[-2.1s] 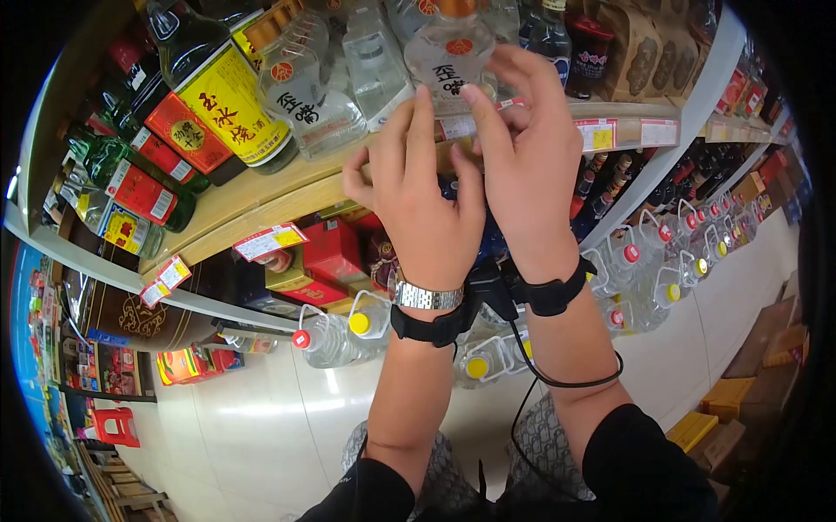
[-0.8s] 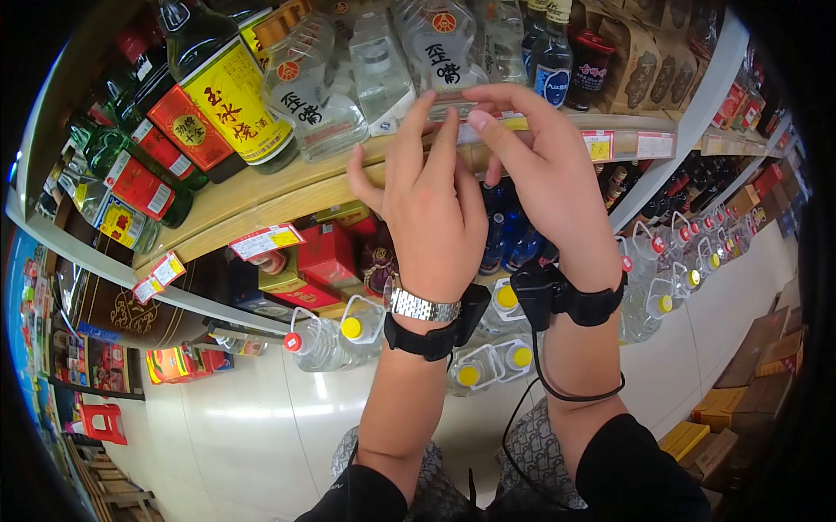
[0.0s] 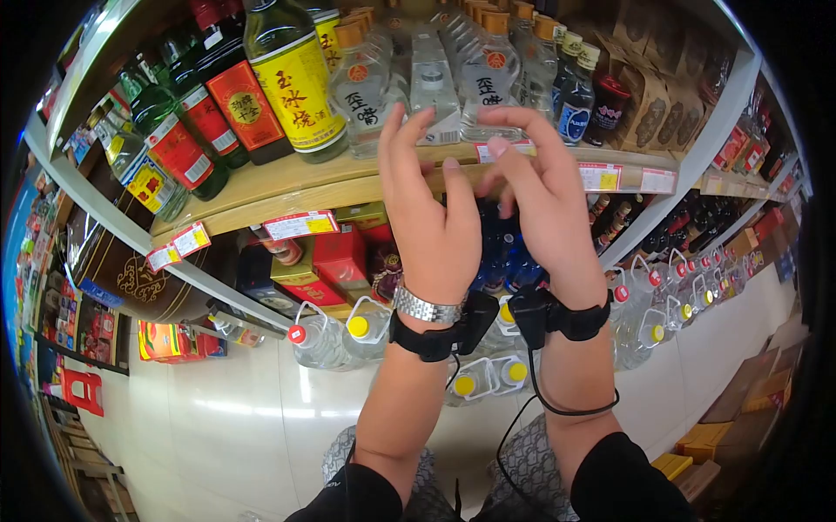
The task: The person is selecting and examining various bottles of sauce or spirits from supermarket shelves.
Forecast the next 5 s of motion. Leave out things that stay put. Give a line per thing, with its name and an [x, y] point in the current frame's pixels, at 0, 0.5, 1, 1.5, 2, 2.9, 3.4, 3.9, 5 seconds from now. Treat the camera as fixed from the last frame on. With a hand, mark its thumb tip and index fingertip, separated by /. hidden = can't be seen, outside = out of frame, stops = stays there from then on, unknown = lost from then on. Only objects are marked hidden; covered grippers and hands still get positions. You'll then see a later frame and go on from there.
clear plastic four-pack of small liquor bottles: [432, 89] [432, 89] [432, 82] [435, 101] [437, 102] [443, 117] [445, 117] [445, 111] [476, 165]
left hand: [453, 165]/[439, 117] [429, 176]/[435, 125] [448, 165]/[442, 133] [423, 154]/[428, 142] [416, 156]/[421, 154] [449, 163]/[414, 124] [455, 159]/[421, 119] [456, 164]/[425, 124] [445, 152]/[442, 164]
right hand: [500, 145]/[489, 122] [446, 161]/[441, 109] [455, 162]/[445, 111] [493, 165]/[462, 130] [467, 178]/[443, 164] [480, 152]/[473, 130] [492, 142]/[477, 128] [455, 158]/[472, 128] [486, 213]/[488, 97]

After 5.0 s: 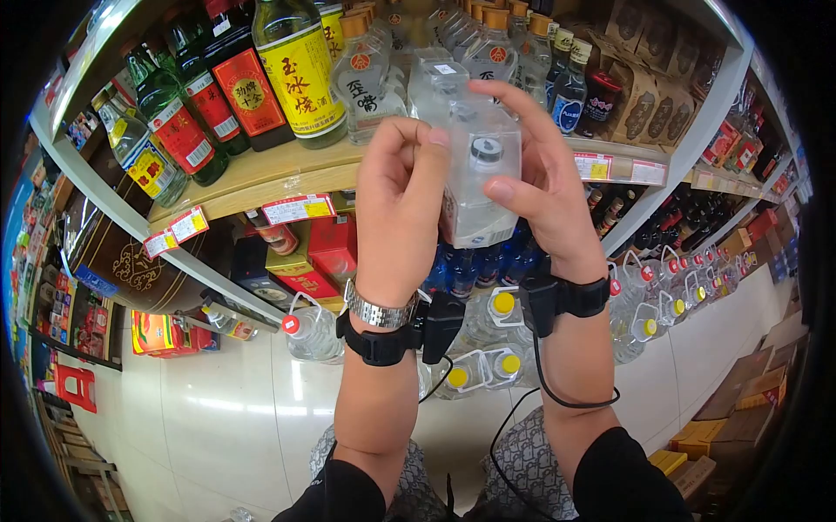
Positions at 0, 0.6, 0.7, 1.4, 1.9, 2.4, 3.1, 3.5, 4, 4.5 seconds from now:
clear plastic four-pack of small liquor bottles: [470, 150] [494, 184] [472, 185] [523, 215] [503, 217] [516, 227] [558, 261] [564, 268] [570, 272] [564, 276]
small blue-label bottle with gold cap: [568, 97] [568, 97] [568, 97] [568, 97] [563, 95] [574, 93] [595, 164] [604, 180] [601, 190] [598, 199]
small blue-label bottle with gold cap: [556, 72] [556, 72] [556, 72] [556, 72] [550, 75] [552, 77] hidden hidden hidden [589, 179]
left hand: [441, 130]/[439, 143] [362, 130]/[438, 93] [350, 140]/[424, 103] [448, 162]/[512, 132] [427, 161]/[493, 130] [444, 169]/[518, 143] [505, 188]/[568, 168] [521, 203]/[581, 189] [518, 208]/[584, 195] [512, 209]/[580, 192]
right hand: [480, 187]/[482, 82] [657, 276]/[543, 95] [638, 247]/[526, 106] [557, 22]/[574, 17] [555, 39]/[579, 33] [567, 19]/[588, 18] [601, 140]/[625, 136] [604, 167]/[630, 157] [608, 163]/[633, 160] [605, 157]/[626, 152]

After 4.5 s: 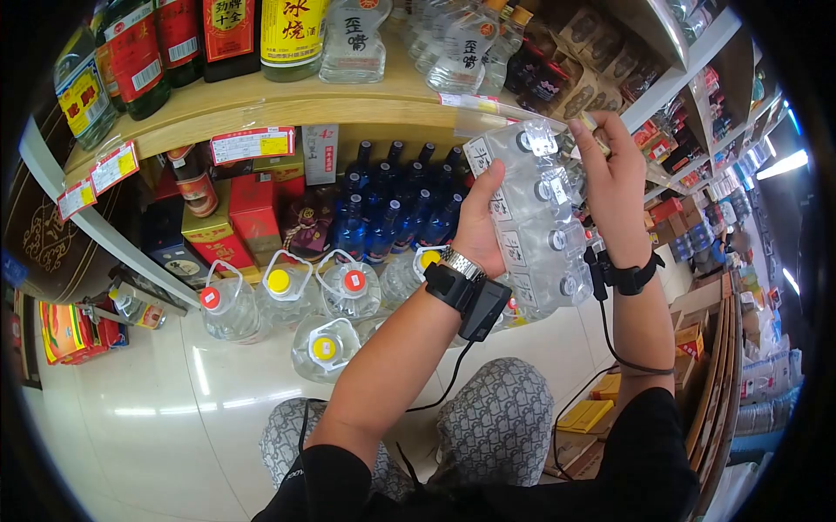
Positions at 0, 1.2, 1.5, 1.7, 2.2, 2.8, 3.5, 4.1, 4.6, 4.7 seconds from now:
clear plastic four-pack of small liquor bottles: [532, 214] [507, 207] [502, 208] [502, 211] [502, 208] [508, 206] [495, 205] [488, 197] [489, 144] [488, 139]
small blue-label bottle with gold cap: [564, 154] [539, 135] [533, 136] [534, 140] [530, 139] [547, 95] [529, 82] stops
small blue-label bottle with gold cap: [572, 134] [530, 65] [523, 66] [521, 67] [521, 59] stops
left hand: [494, 154]/[543, 149] [454, 153]/[508, 150] [457, 154]/[506, 149] [463, 157]/[507, 151] [461, 156]/[506, 149] [469, 155]/[515, 146] [453, 152]/[497, 144] [442, 147]/[489, 140] [420, 81]/[481, 84] [415, 75]/[475, 81]
right hand: [575, 123]/[586, 124] [535, 17]/[550, 28] [530, 20]/[543, 21] [524, 22]/[539, 25] [563, 18]/[575, 12] [572, 76]/[574, 75] [538, 52]/[545, 37] [551, 56]/[567, 35] [494, 238]/[546, 165] [478, 220]/[532, 155]

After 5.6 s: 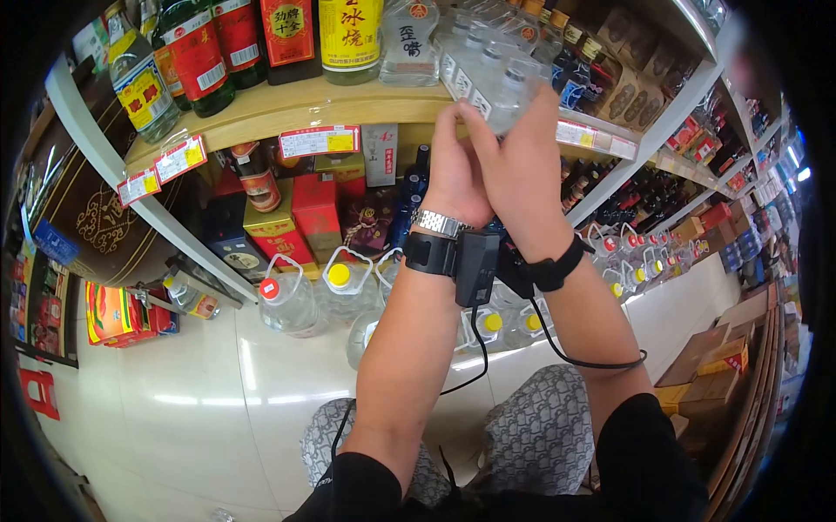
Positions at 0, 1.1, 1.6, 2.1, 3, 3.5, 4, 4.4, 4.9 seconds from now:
clear plastic four-pack of small liquor bottles: [491, 78] [464, 52] [455, 48] [455, 48] hidden hidden hidden hidden hidden
left hand: [455, 92]/[513, 97] [452, 112]/[475, 119] [460, 113]/[468, 121] [533, 163]/[530, 172] outside [706, 285]/[668, 290] [637, 196]/[628, 206] [718, 198]/[710, 203] [733, 213]/[727, 217]
right hand: [469, 109]/[534, 78] [476, 87]/[492, 90] [482, 100]/[485, 93] [590, 352]/[588, 350] [755, 383]/[748, 391] [743, 405]/[738, 410] [741, 428]/[735, 434] [744, 406]/[739, 414] [774, 359]/[770, 360]

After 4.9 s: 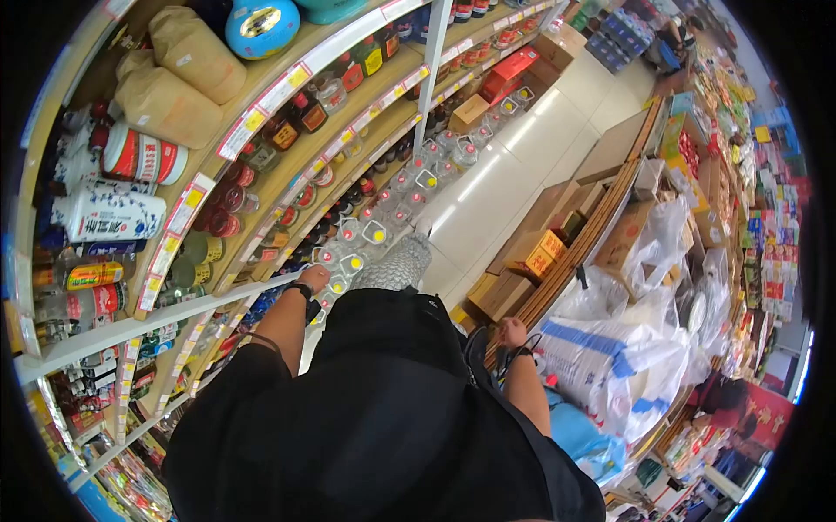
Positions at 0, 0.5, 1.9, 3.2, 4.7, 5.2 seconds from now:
left hand: [329, 272]/[326, 277] [375, 200]/[371, 203] [453, 195]/[449, 202] [498, 121]/[496, 125] [548, 234]/[545, 236] [602, 98]/[587, 90]
right hand: [505, 316]/[501, 316] [532, 275]/[529, 281] [596, 200]/[594, 205] [620, 144]/[619, 150] outside outside

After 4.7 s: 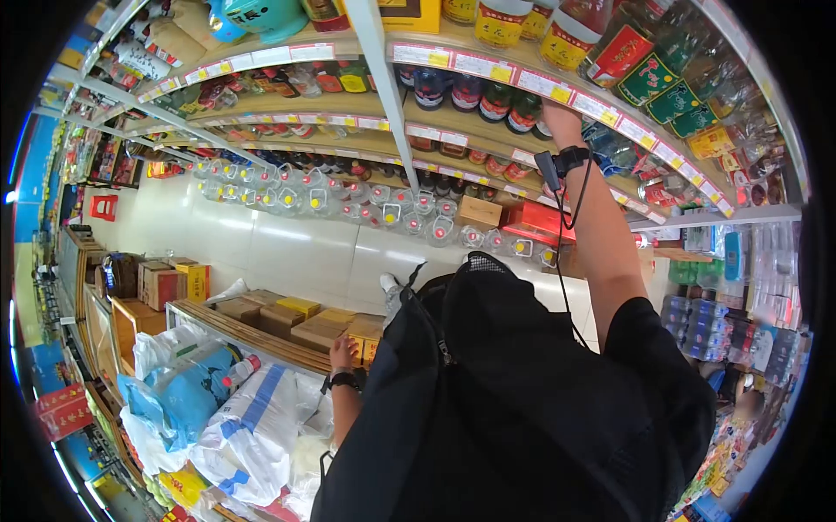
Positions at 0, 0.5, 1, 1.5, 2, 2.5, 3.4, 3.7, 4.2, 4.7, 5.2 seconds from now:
green glass bottle with red and gold cap: [525, 111] [529, 115] [523, 168] [447, 237] [411, 249] [419, 279] [440, 312] [435, 312] [431, 312] [414, 316] [429, 275]
green glass bottle with red and gold cap: [496, 99] [496, 99] [496, 99] [496, 99] [496, 99] [498, 104] [434, 231] [414, 248] [407, 259] [402, 250] [373, 252]
left hand: [343, 333]/[345, 331] [358, 284]/[372, 265] [401, 242]/[413, 227] [411, 243]/[434, 234] [385, 258]/[412, 249] [385, 267]/[403, 257] [390, 274]/[384, 229] [364, 273]/[374, 237] [358, 274]/[369, 243] [355, 278]/[381, 248] [357, 274]/[374, 247]
right hand: [540, 86]/[544, 80] [538, 103]/[544, 97] [543, 163]/[547, 146] [461, 196]/[454, 196] [507, 73]/[517, 61] [497, 86]/[507, 72] [440, 226]/[433, 207] [407, 276]/[394, 256] [404, 312]/[371, 278] [428, 355]/[389, 343] [444, 281]/[422, 254]

